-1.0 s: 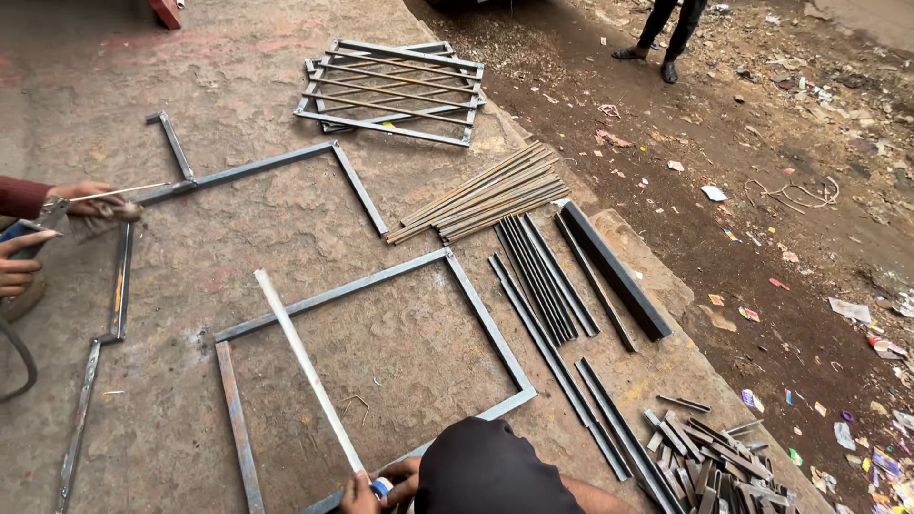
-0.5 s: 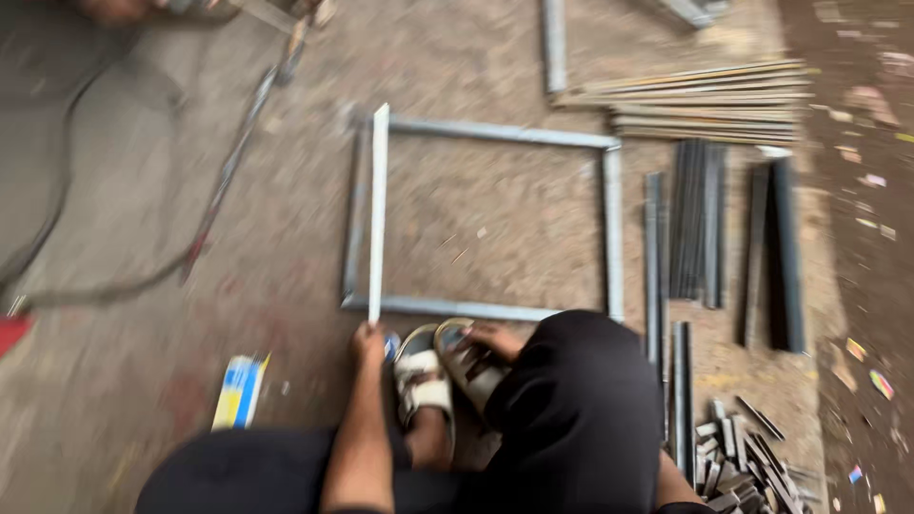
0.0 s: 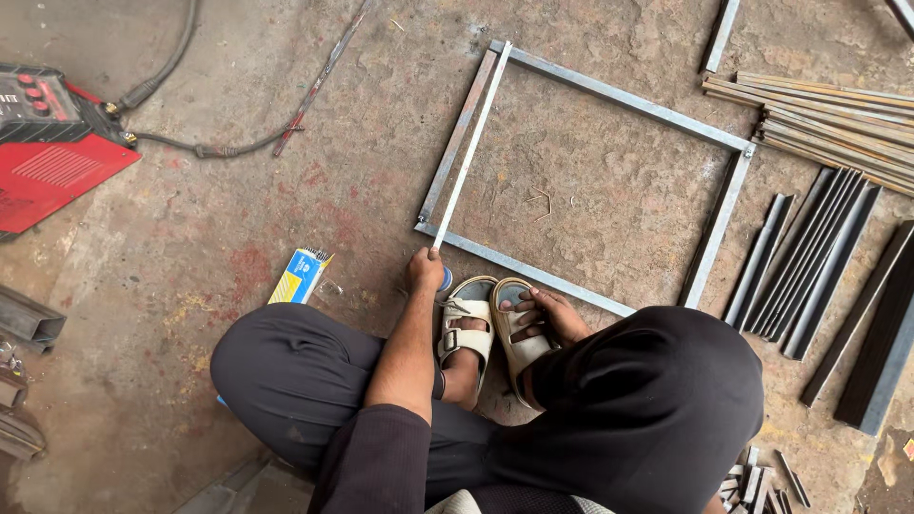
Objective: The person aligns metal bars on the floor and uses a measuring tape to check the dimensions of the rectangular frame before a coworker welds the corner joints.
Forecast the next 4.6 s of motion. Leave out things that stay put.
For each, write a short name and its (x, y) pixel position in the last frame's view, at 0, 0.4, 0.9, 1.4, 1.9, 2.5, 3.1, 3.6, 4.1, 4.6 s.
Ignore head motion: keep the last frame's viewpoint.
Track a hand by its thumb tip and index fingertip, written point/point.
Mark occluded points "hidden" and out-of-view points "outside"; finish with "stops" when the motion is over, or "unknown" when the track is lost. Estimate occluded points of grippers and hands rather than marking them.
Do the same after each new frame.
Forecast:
blue tape measure with white blade: (443, 278) (436, 274) (428, 282) (430, 281) (429, 279) (427, 279) (428, 281) (427, 279) (426, 276) (562, 252)
left hand: (436, 244)/(432, 253) (427, 246)/(423, 254) (418, 258)/(414, 265) (418, 258)/(416, 268) (416, 256)/(414, 265) (416, 256)/(414, 265) (415, 257)/(416, 267) (415, 256)/(413, 264) (417, 255)/(414, 261) (572, 226)/(558, 235)
right hand: (535, 289)/(522, 298) (537, 287)/(524, 297) (537, 282)/(526, 292) (539, 283)/(528, 292) (539, 281)/(526, 290) (537, 280)/(525, 291) (534, 281)/(523, 292) (535, 281)/(525, 293) (540, 282)/(528, 297) (671, 140)/(629, 149)

